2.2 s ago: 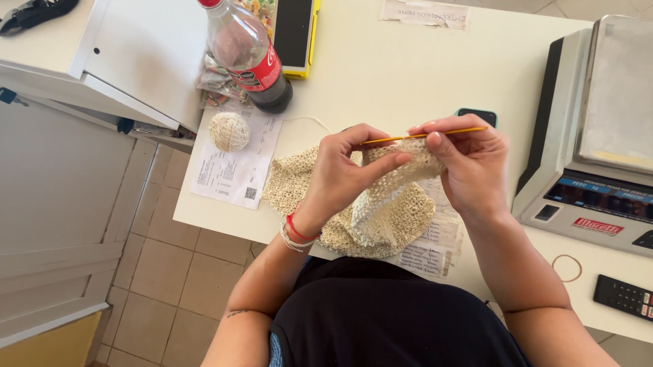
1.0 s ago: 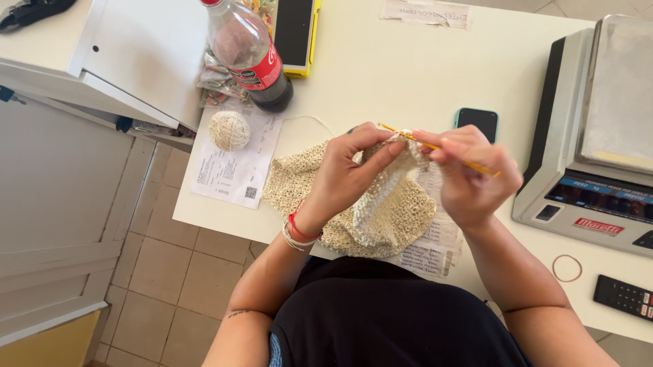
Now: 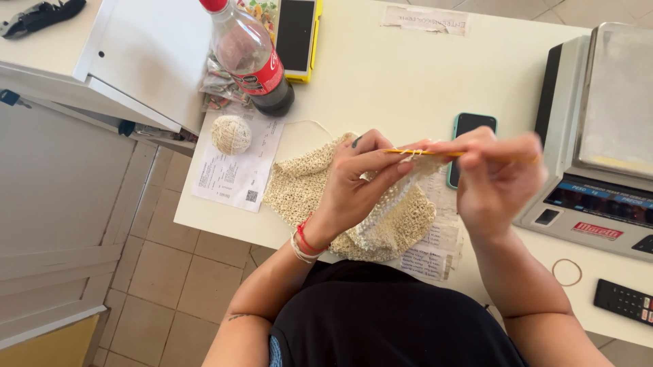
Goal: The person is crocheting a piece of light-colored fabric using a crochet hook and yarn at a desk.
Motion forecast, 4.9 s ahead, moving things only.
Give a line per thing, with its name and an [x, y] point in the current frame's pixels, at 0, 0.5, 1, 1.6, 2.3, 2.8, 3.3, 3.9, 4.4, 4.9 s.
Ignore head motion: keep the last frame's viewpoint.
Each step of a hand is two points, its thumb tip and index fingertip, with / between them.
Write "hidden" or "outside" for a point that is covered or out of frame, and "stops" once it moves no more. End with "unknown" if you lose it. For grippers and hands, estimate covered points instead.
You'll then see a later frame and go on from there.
gold crochet hook: [459, 155] [473, 140] [480, 164] [436, 154] [429, 176] [444, 143] [466, 142] [437, 137] [392, 139] [385, 124]
cream crocheted fabric: [371, 204] [367, 213] [369, 211] [370, 204] [368, 206] [368, 207] [365, 216] [367, 213] [368, 207] [369, 204]
left hand: [409, 165]/[421, 151] [400, 197]/[407, 201] [413, 172]/[413, 165] [408, 161]/[403, 148] [394, 146]/[393, 138] [401, 164]/[406, 159] [399, 199]/[394, 210] [410, 177]/[399, 182] [388, 153]/[390, 161] [381, 142]/[388, 143]
right hand: [469, 158]/[478, 150] [489, 125]/[486, 124] [486, 160]/[498, 158] [427, 148]/[430, 151] [413, 171]/[426, 174] [451, 141]/[455, 141] [478, 134]/[476, 128] [451, 123]/[448, 126] [382, 164]/[389, 161] [411, 133]/[424, 132]

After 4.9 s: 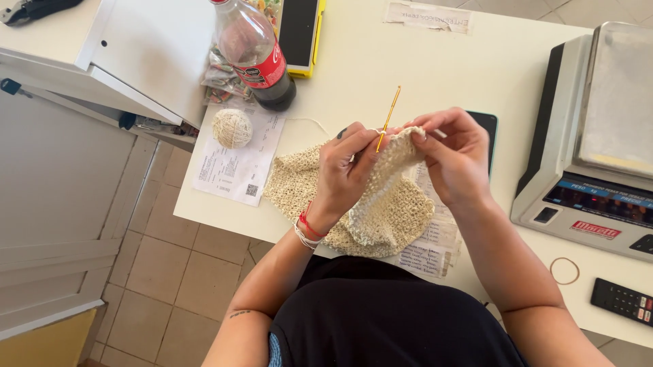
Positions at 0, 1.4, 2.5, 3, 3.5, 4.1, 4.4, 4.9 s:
gold crochet hook: [388, 119] [448, 119] [443, 147] [453, 152] [447, 169] [462, 134] [452, 134] [440, 134]
left hand: [384, 136]/[390, 138] [390, 157]/[389, 149] [399, 154]/[399, 148] [397, 146]/[395, 137] [396, 145]/[392, 140] [401, 173]/[406, 170] [395, 181]/[404, 182] [401, 161]/[400, 157]
right hand: [413, 130]/[426, 128] [437, 118]/[447, 114] [429, 143]/[446, 146] [430, 145]/[454, 151] [425, 159]/[446, 167] [458, 135]/[471, 130] [454, 127]/[458, 121] [441, 126]/[446, 129]

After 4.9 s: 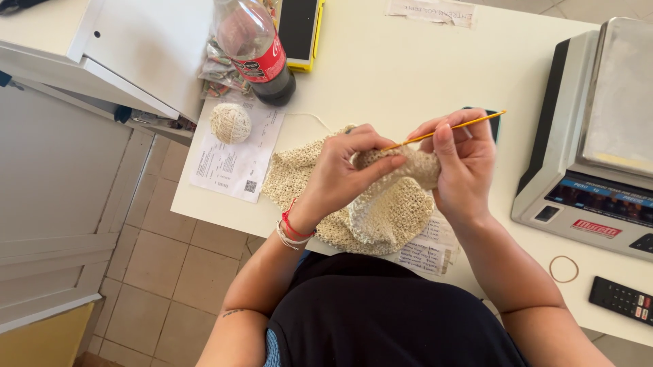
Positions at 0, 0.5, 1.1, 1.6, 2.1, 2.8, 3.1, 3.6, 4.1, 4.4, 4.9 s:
gold crochet hook: [444, 131] [458, 143] [468, 121] [426, 166] [475, 125] [451, 129] [459, 140] [416, 164] [462, 124] [445, 175] [476, 132]
left hand: [404, 158]/[403, 154] [401, 151]/[391, 146] [400, 151]/[402, 146] [399, 143]/[392, 137] [411, 172]/[416, 168] [405, 159]/[406, 156] [400, 154]/[385, 152] [406, 155]/[397, 146] [405, 155]/[400, 150] [401, 145]/[392, 141] [415, 176]/[417, 175]
right hand: [446, 123]/[450, 125] [436, 140]/[450, 141] [472, 114]/[480, 116] [404, 160]/[422, 170] [483, 122]/[487, 116] [461, 117]/[468, 122] [445, 133]/[463, 133] [397, 159]/[408, 169] [477, 115]/[476, 117] [421, 162]/[429, 174] [482, 129]/[482, 125]

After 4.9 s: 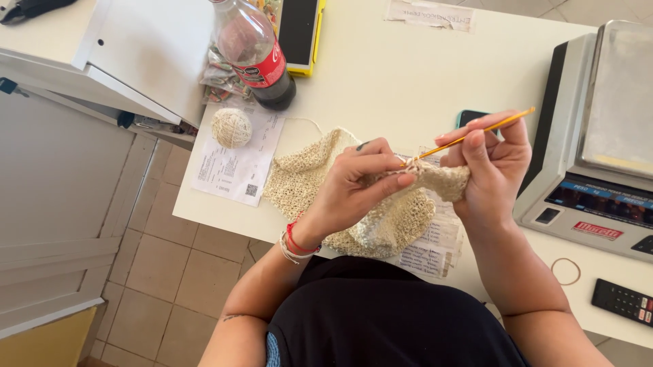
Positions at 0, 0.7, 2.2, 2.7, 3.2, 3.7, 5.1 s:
gold crochet hook: [473, 135] [465, 136] [437, 187] [449, 180] [431, 191] [466, 134] [444, 180]
left hand: [413, 179]/[415, 178] [403, 186]/[411, 189] [399, 155]/[389, 153] [399, 156]/[389, 153] [397, 154]/[385, 152] [398, 159]/[401, 156] [406, 156]/[403, 147]
right hand: [479, 132]/[480, 128] [477, 122]/[479, 123] [414, 179]/[436, 185] [432, 176]/[454, 173] [411, 182]/[421, 186] [472, 131]/[478, 132] [436, 172]/[455, 174]

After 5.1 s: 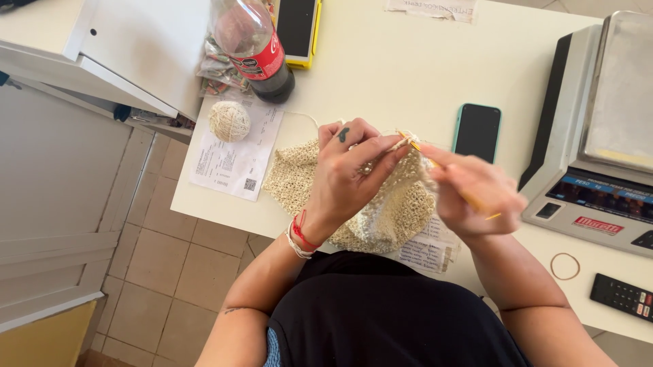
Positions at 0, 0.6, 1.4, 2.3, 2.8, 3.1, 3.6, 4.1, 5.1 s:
gold crochet hook: [447, 174] [478, 133] [479, 133] [448, 128] [430, 121] [439, 118] [474, 127] [431, 150] [431, 163]
left hand: [408, 150]/[405, 141] [402, 155]/[409, 147] [411, 169]/[407, 173] [408, 158]/[403, 154] [390, 165]/[387, 145] [394, 158]/[393, 155] [398, 156]/[401, 151] [400, 155]/[402, 146] [409, 142]/[406, 134]
right hand: [438, 166]/[458, 169] [490, 125]/[494, 122] [492, 130]/[491, 130] [460, 114]/[466, 117] [434, 112]/[424, 119] [445, 104]/[446, 108] [476, 116]/[493, 117] [423, 151]/[441, 158] [415, 161]/[432, 167]

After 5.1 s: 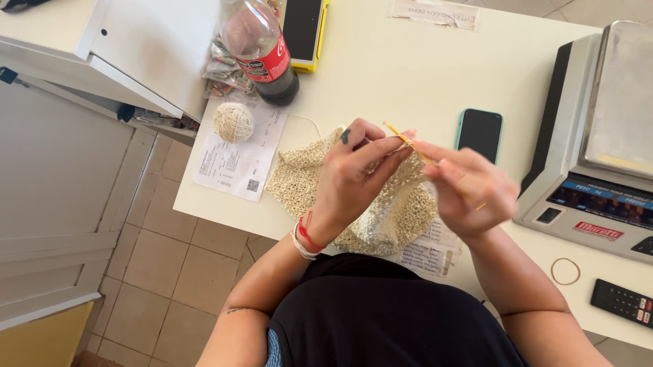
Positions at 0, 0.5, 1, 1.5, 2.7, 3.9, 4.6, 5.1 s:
gold crochet hook: [433, 165] [488, 130] [459, 129] [469, 160] [419, 170] [446, 132] [408, 130] [414, 123]
cream crocheted fabric: [374, 203] [375, 207] [376, 203] [374, 199] [373, 203] [377, 205] [364, 198] [361, 192]
left hand: [411, 145]/[408, 138] [410, 179]/[420, 174] [410, 169]/[411, 162] [402, 153]/[396, 149] [400, 146]/[397, 140] [411, 174]/[415, 166] [392, 151]/[392, 136] [357, 126]/[364, 124]
right hand: [417, 163]/[434, 169] [499, 124]/[501, 122] [469, 119]/[479, 125] [471, 158]/[484, 152] [407, 167]/[418, 174] [464, 118]/[466, 124] [410, 124]/[404, 125] [422, 112]/[416, 122]

